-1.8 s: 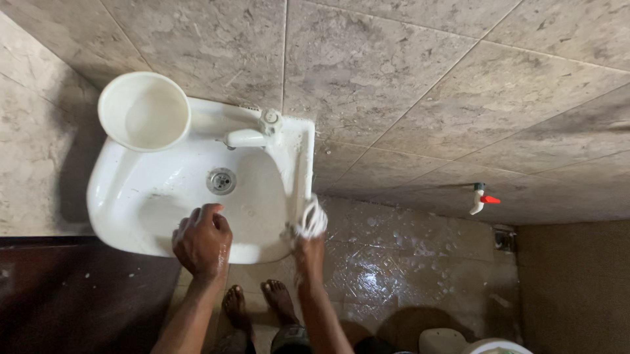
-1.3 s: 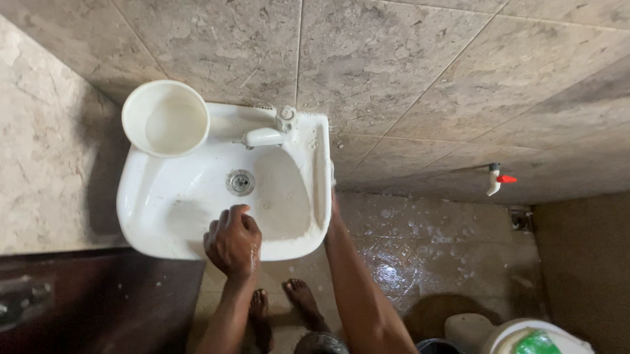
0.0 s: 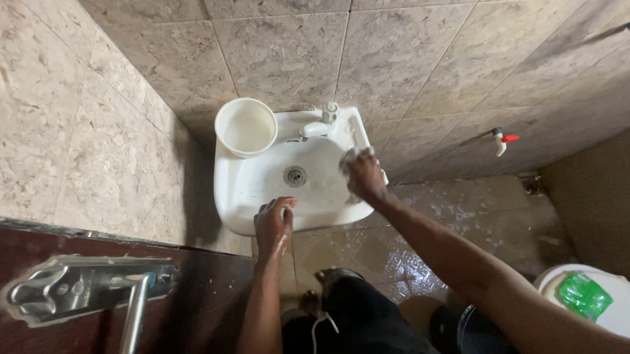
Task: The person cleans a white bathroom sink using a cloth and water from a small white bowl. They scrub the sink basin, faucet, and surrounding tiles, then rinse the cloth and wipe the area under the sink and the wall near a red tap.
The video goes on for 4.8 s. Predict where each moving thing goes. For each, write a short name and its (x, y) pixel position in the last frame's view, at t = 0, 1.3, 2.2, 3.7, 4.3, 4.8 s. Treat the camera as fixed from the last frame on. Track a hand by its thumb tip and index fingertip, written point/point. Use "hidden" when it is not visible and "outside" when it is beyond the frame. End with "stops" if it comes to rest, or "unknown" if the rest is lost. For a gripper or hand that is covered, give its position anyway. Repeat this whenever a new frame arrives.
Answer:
off-white cleaning cloth: (352, 163) (339, 115) (350, 150) (341, 112) (339, 112) (358, 129)
white sink faucet: (321, 124) (333, 129) (330, 130) hidden hidden (334, 124)
left hand: (290, 207)/(292, 200) (340, 146)/(322, 128) (334, 146)/(321, 145) (330, 129)/(326, 108) (325, 115)/(318, 119) (315, 121)/(311, 119)
right hand: (358, 172)/(353, 156) (333, 119)/(347, 106) (348, 148)/(358, 151) (343, 125)/(345, 106) (338, 119)/(340, 108) (352, 132)/(356, 116)

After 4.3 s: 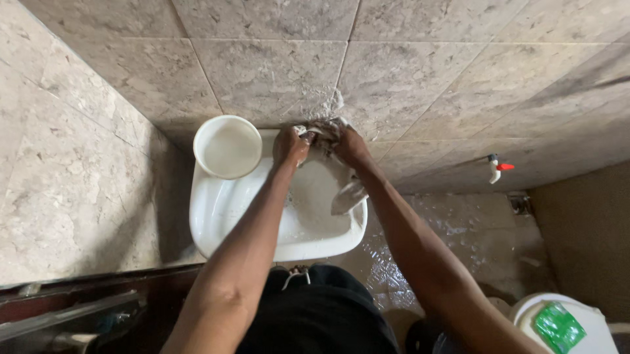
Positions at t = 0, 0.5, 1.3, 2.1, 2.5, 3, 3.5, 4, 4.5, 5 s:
off-white cleaning cloth: (326, 133) (345, 151) (329, 168) (338, 164) (353, 166) (339, 157) (336, 165) (304, 174) (313, 184) (339, 164)
left hand: (311, 135)/(304, 137) (300, 139)/(297, 136) (287, 153)/(286, 148) (336, 170)/(341, 167) (328, 179)/(328, 164) (309, 169)/(302, 165) (300, 171)/(298, 159) (309, 171)/(301, 173) (309, 166)/(307, 163) (317, 189)/(310, 180)
right hand: (324, 142)/(326, 129) (339, 155)/(343, 140) (331, 185)/(336, 186) (335, 175)/(350, 152) (377, 159)/(387, 140) (328, 162)/(333, 136) (316, 193)/(327, 154) (273, 245)/(284, 230) (331, 162)/(311, 166) (357, 152)/(350, 158)

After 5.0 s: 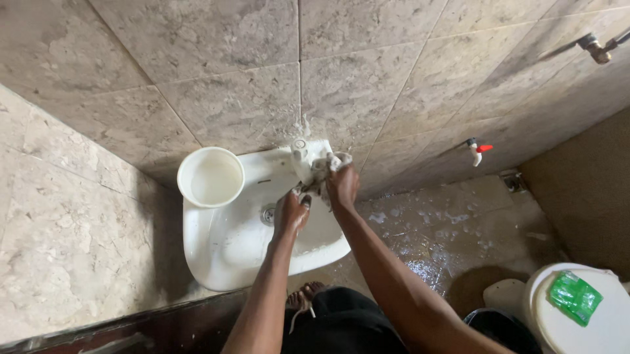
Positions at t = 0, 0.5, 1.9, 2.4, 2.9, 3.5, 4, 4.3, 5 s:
small white plastic bowl: (211, 177) (211, 177) (268, 197) (236, 187) (303, 181) (310, 196) (212, 196) (269, 197) (365, 215)
off-white cleaning cloth: (325, 172) (319, 164) (185, 207) (219, 170) (259, 165) (225, 202) (208, 197) (182, 202) (243, 182)
left hand: (307, 198)/(299, 190) (306, 201)/(308, 194) (187, 222)/(169, 219) (224, 185)/(218, 175) (268, 181)/(264, 166) (201, 179)/(182, 180) (180, 182)/(177, 192) (154, 203)/(156, 202) (283, 198)/(252, 177)
right hand: (340, 158)/(335, 165) (308, 164)/(323, 152) (312, 195)/(314, 195) (279, 196)/(288, 202) (342, 199)/(350, 206) (344, 209)/(350, 217) (260, 198)/(272, 202) (312, 195)/(323, 199) (399, 225)/(406, 231)

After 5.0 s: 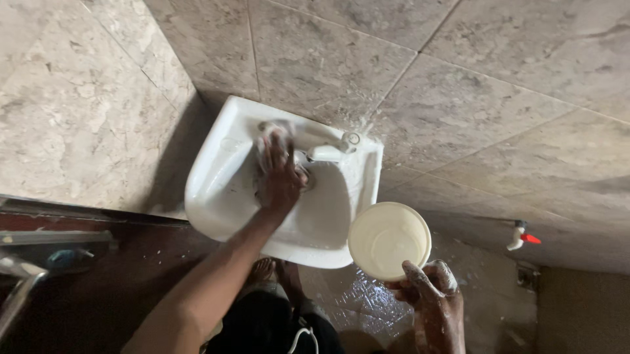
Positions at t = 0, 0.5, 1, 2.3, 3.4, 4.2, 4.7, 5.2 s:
small white plastic bowl: (389, 241) (406, 272) (288, 257) (455, 289) outside (465, 353) (437, 190) (448, 218)
off-white cleaning cloth: (275, 141) (254, 206) (262, 212) (375, 280) (372, 303) (392, 222) (363, 176) (368, 168)
left hand: (305, 175)/(287, 140) (281, 226)/(274, 217) (265, 226)/(267, 214) (380, 276)/(393, 278) (391, 290)/(393, 289) (391, 211)/(401, 206) (364, 143)/(370, 125) (385, 197)/(400, 172)
right hand: (410, 266)/(414, 275) (424, 298)/(430, 307) (304, 274)/(312, 281) (443, 308)/(446, 305) outside outside (449, 211)/(450, 217) (455, 231)/(456, 238)

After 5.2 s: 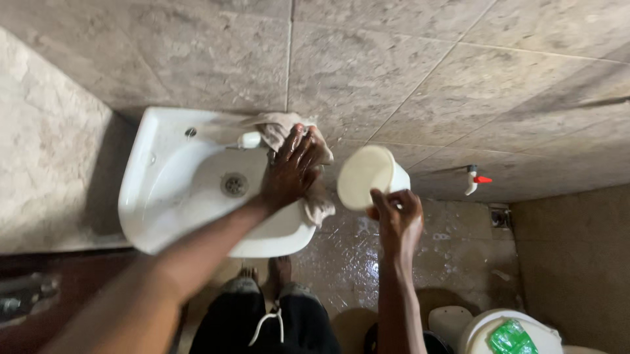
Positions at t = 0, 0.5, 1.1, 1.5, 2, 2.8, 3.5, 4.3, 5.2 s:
small white plastic bowl: (371, 179) (373, 183) (291, 180) (140, 138) (214, 157) (339, 248) outside outside hidden
off-white cleaning cloth: (298, 148) (283, 149) (260, 188) (188, 111) (215, 132) (215, 162) (215, 162) (215, 162) (220, 225)
left hand: (314, 174)/(320, 145) (321, 180)/(301, 148) (236, 187)/(235, 190) (189, 147)/(168, 110) (194, 141)/(183, 138) (302, 226)/(307, 218) (430, 349)/(434, 335) (193, 201)/(187, 189) (104, 203)/(105, 188)
right hand: (379, 191)/(385, 197) (400, 199)/(404, 203) (333, 191)/(342, 194) (205, 138)/(215, 144) (246, 170)/(257, 176) (339, 277)/(340, 290) outside (230, 184)/(250, 167) (201, 221)/(210, 227)

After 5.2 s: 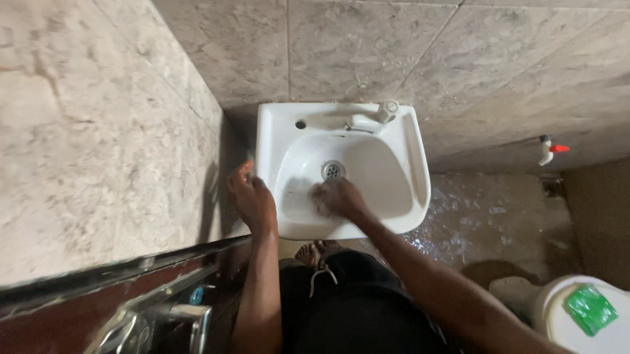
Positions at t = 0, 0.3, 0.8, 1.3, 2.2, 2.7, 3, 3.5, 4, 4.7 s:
off-white cleaning cloth: (326, 198) (285, 104) (245, 114) (277, 126) (390, 211) (401, 171) (371, 189) (373, 182) (399, 121) (405, 132)
left hand: (253, 175)/(250, 162) (251, 166)/(249, 157) (232, 146)/(210, 130) (273, 96)/(253, 109) (398, 210)/(380, 199) (414, 178)/(394, 171) (356, 189)/(350, 181) (361, 129)/(359, 108) (365, 116)/(364, 102) (365, 117)/(361, 103)
right hand: (315, 194)/(319, 200) (274, 119)/(278, 100) (247, 86)/(258, 78) (341, 187)/(340, 175) (411, 209)/(393, 190) (420, 153)/(425, 144) (368, 221)/(365, 198) (375, 179)/(368, 172) (400, 124)/(399, 112) (402, 143)/(407, 121)

